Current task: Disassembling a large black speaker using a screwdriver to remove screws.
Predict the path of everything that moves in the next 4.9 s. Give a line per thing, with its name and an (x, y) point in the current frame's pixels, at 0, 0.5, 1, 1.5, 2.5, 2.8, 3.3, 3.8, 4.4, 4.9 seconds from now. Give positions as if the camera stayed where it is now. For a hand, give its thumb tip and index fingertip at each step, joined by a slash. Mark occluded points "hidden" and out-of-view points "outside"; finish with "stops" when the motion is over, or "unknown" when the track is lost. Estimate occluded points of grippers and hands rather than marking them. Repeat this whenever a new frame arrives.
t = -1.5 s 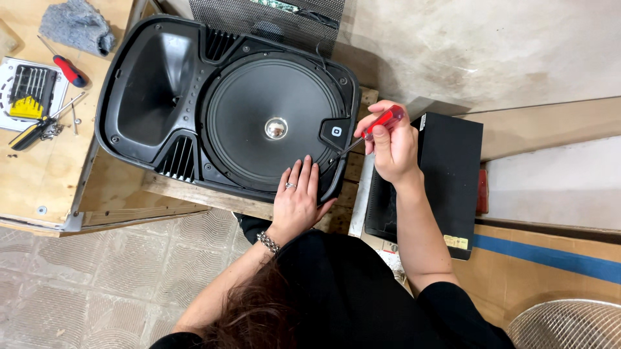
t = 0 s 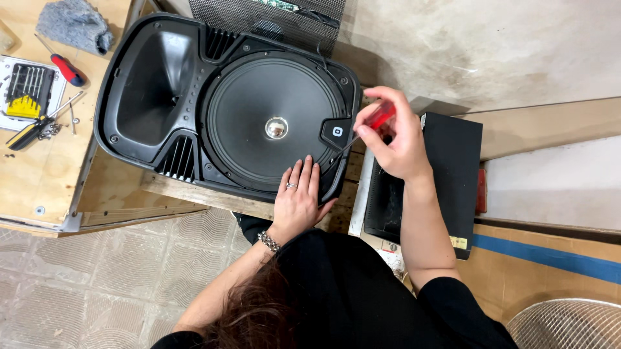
long screwdriver with translucent red handle: (370, 123) (366, 132) (353, 135) (351, 137) (354, 138) (351, 131) (355, 129) (350, 139) (359, 136) (354, 134)
right hand: (359, 125)/(368, 94) (347, 131)/(353, 109) (336, 142)/(347, 128) (346, 146)/(337, 111) (330, 136)/(344, 131) (328, 139)/(331, 118) (336, 128)/(336, 120) (340, 149)/(336, 136) (358, 140)/(352, 118) (352, 139)/(345, 109)

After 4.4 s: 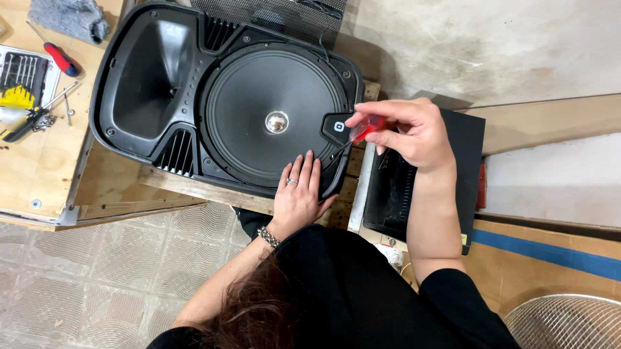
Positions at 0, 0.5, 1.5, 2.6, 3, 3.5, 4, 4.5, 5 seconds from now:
long screwdriver with translucent red handle: (363, 131) (358, 128) (350, 133) (361, 123) (354, 129) (359, 128) (360, 129) (350, 127) (346, 148)
right hand: (362, 135)/(356, 112) (356, 134)/(350, 102) (345, 144)/(335, 135) (346, 126)/(362, 99) (357, 128)/(342, 119) (361, 126)/(345, 120) (357, 125)/(357, 109) (354, 125)/(347, 107) (339, 153)/(336, 145)

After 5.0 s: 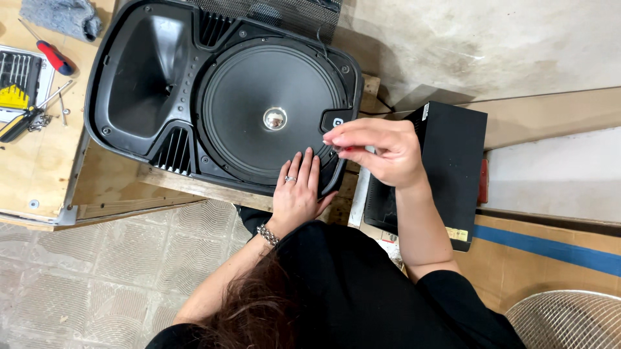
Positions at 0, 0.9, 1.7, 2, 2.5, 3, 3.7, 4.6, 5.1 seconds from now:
long screwdriver with translucent red handle: (343, 147) (354, 120) (347, 125) (348, 138) (354, 126) (357, 116) (355, 116) (347, 132) (347, 137)
right hand: (336, 152)/(333, 144) (343, 112)/(351, 102) (333, 127)/(331, 114) (352, 137)/(346, 136) (349, 128)/(344, 110) (357, 112)/(362, 88) (346, 118)/(359, 104) (352, 131)/(339, 122) (351, 140)/(343, 125)

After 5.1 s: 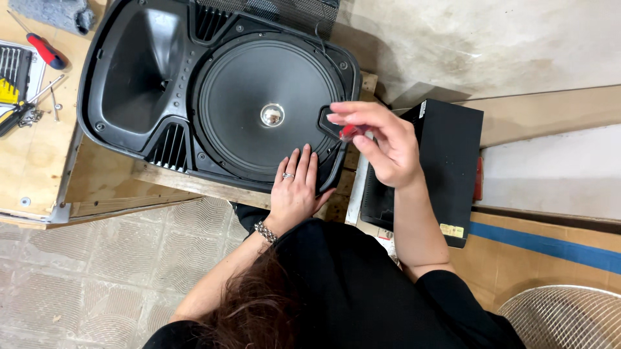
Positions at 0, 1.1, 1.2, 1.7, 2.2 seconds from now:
long screwdriver with translucent red handle: (347, 133) (350, 114) (348, 119) (364, 135) (354, 118)
right hand: (352, 136)/(344, 121) (336, 115)/(348, 92) (341, 124)/(341, 103) (361, 124)/(379, 120) (351, 112)/(357, 99)

